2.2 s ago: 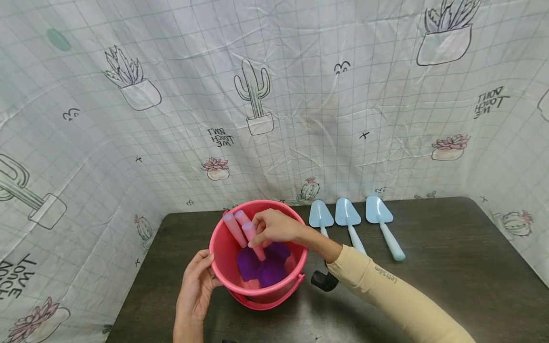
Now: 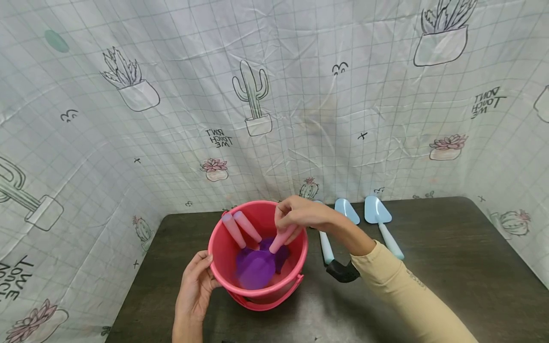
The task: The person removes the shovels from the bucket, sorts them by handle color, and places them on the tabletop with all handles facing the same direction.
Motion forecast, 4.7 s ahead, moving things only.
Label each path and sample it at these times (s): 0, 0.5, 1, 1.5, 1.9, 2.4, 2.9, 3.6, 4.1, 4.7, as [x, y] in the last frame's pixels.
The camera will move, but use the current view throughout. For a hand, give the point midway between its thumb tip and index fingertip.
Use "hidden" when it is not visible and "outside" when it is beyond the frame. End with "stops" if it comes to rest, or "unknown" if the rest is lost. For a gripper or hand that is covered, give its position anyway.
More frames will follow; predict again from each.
purple shovel with pink handle: [272, 251] [279, 255] [276, 255] [274, 242] [272, 223] [284, 208] [293, 210] [307, 209] [318, 210] [328, 218]
right hand: [288, 227] [294, 230] [297, 233] [301, 223] [303, 214] [304, 214] [312, 217] [332, 216] [337, 219] [345, 228]

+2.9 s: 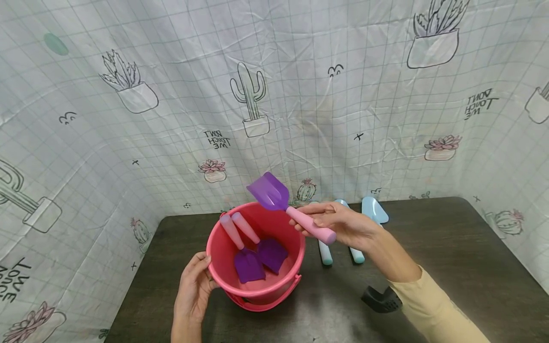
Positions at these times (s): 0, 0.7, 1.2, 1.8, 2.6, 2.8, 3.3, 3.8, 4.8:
purple shovel with pink handle: [290, 210] [304, 209] [315, 209] [325, 218] [339, 240] [340, 248] [343, 260] [346, 277] [348, 304]
right hand: [309, 216] [329, 215] [334, 218] [341, 227] [352, 249] [354, 257] [355, 268] [358, 286] [362, 316]

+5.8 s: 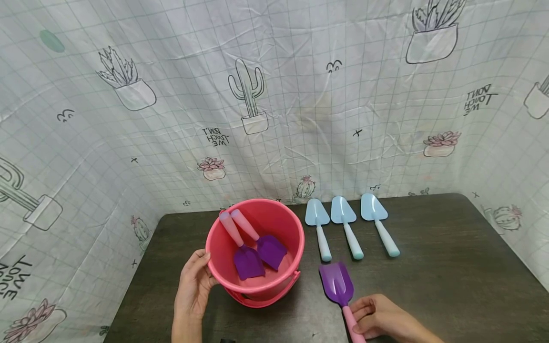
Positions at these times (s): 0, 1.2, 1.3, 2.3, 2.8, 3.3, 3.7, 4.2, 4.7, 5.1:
right hand: [361, 317] [359, 302] [359, 296] [355, 268] [353, 261] [345, 250] [336, 243] [308, 237] [293, 237] [286, 233]

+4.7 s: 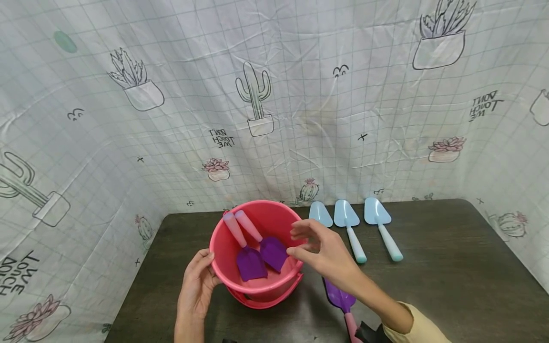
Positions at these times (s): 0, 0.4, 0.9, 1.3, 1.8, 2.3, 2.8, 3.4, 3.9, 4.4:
right hand: [298, 238] [290, 235] [283, 231] [279, 229] [271, 226] [266, 223] [261, 222] stops

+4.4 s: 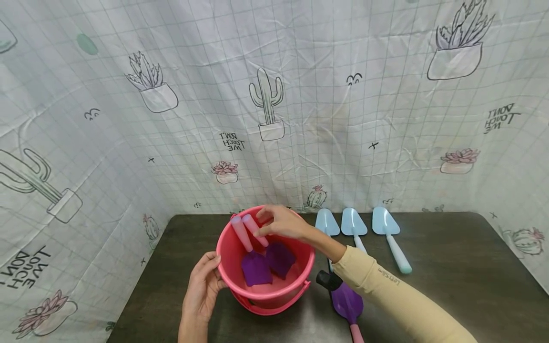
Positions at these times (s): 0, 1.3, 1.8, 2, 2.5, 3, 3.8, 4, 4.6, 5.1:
purple shovel with pink handle: [267, 245] [268, 246] [269, 246] [270, 248] [268, 254] [264, 254] [266, 244] [267, 243] [267, 237] [267, 223]
right hand: [265, 225] [264, 229] [266, 229] [267, 229] [271, 229] [272, 226] [286, 220] [290, 218] [296, 215] [292, 208]

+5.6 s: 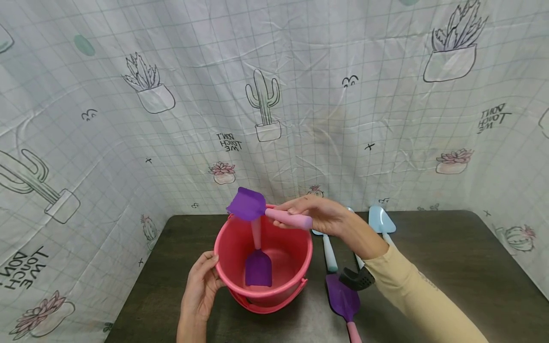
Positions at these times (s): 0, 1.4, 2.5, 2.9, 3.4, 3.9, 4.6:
purple shovel with pink handle: [268, 212] [295, 203] [311, 203] [321, 202] [328, 204] [336, 209] [342, 216]
right hand: [288, 211] [311, 210] [328, 213] [336, 214] [342, 217] [351, 218] [355, 223]

